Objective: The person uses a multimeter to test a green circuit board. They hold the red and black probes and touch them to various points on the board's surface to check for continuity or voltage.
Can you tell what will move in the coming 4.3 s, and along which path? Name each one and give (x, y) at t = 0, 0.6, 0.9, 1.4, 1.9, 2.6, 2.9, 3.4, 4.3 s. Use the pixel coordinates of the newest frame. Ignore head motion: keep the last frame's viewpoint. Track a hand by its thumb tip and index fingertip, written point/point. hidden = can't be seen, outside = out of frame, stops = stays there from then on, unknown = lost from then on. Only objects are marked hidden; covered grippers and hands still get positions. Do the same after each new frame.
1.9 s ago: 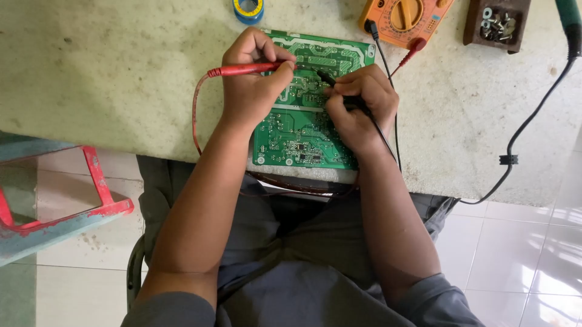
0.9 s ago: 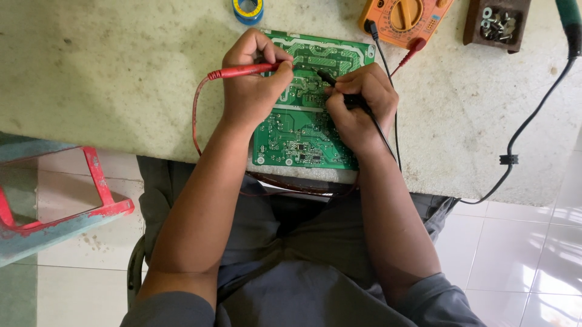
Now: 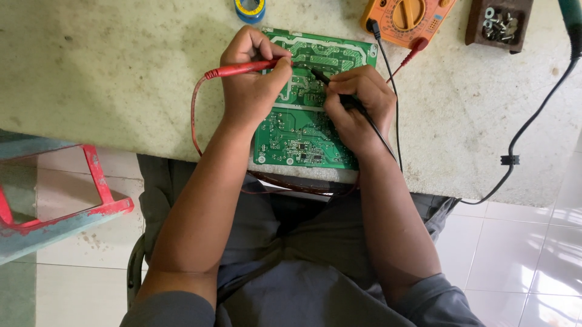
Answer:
black multimeter probe: (340, 92) (339, 91) (339, 91) (339, 91) (339, 91) (334, 91) (331, 94) stops
left hand: (286, 58)/(272, 59) (279, 57)/(265, 59) (278, 59)/(266, 58) (274, 59)/(262, 60) (276, 60)/(263, 61) (276, 60)/(263, 62) (276, 60)/(263, 62) (276, 60)/(263, 63) (275, 57)/(260, 57)

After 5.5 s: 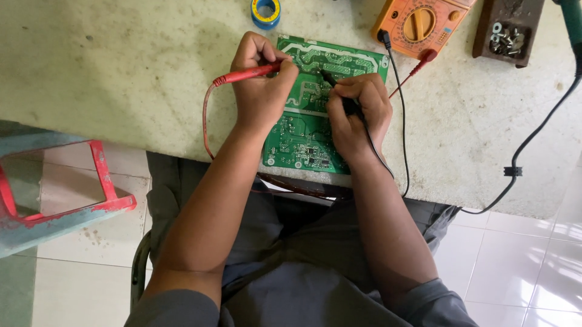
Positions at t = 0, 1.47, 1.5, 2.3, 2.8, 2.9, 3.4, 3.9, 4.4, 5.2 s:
black multimeter probe: (343, 94) (343, 96) (342, 96) (342, 96) (342, 96) (346, 94) (365, 56) (350, 62) (343, 65) (343, 66)
right hand: (335, 88)/(340, 98) (336, 91)/(339, 98) (337, 91)/(339, 98) (337, 91)/(340, 98) (336, 91)/(338, 99) (342, 89)/(344, 98) (341, 50)/(360, 52) (335, 62)/(343, 66) (328, 64)/(341, 69) (330, 67)/(340, 70)

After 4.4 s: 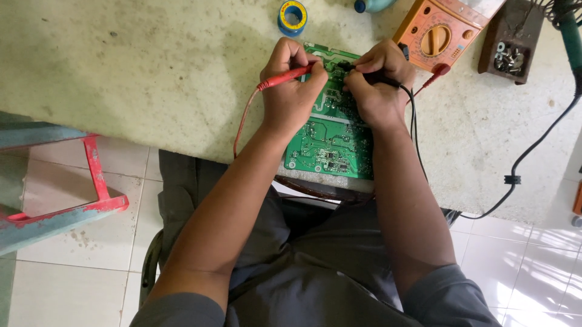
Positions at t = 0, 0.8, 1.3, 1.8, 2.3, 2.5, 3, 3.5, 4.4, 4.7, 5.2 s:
red multimeter probe: (288, 75) (289, 76) (280, 71) (282, 72) (283, 74) (282, 74) (283, 75) (284, 75) (271, 76) stops
left hand: (318, 64)/(306, 67) (317, 64)/(305, 67) (314, 56)/(299, 58) (312, 56)/(299, 60) (313, 58)/(300, 62) (312, 57)/(299, 62) (313, 58)/(300, 63) (313, 58)/(299, 64) (303, 61)/(289, 64) stops

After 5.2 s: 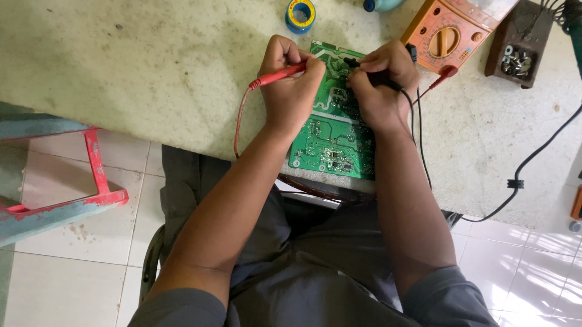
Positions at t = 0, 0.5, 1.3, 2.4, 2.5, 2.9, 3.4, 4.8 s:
black multimeter probe: (373, 75) (381, 85) (380, 84) stops
right hand: (357, 69)/(368, 76) (365, 87)/(375, 90) (367, 86)/(373, 87) (367, 85)/(374, 88) (368, 85)/(375, 88) (362, 85)/(373, 88) stops

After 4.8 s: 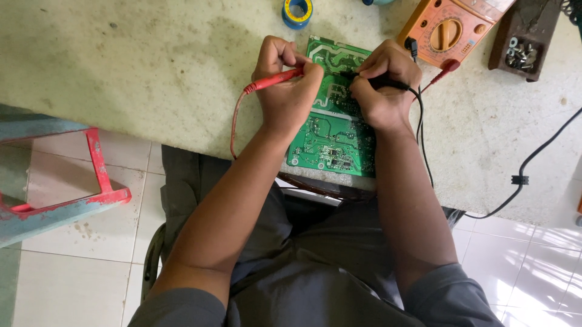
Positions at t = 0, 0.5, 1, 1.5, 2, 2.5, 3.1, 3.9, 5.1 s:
left hand: (308, 65)/(295, 67) (310, 65)/(298, 67) (308, 65)/(297, 71) (310, 66)/(297, 70) (309, 66)/(298, 70) (319, 65)/(305, 66) stops

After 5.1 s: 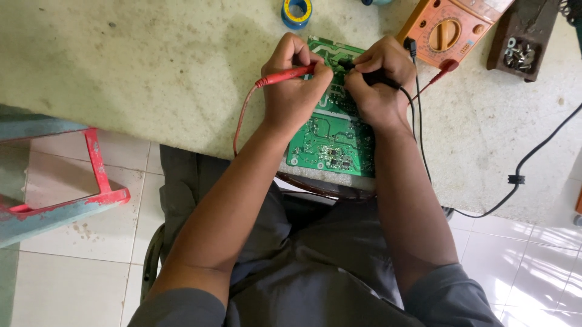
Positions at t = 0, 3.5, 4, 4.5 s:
black multimeter probe: (369, 74) (462, 150) (466, 149) (469, 151)
right hand: (354, 71)/(363, 77) (460, 149)/(458, 146) stops

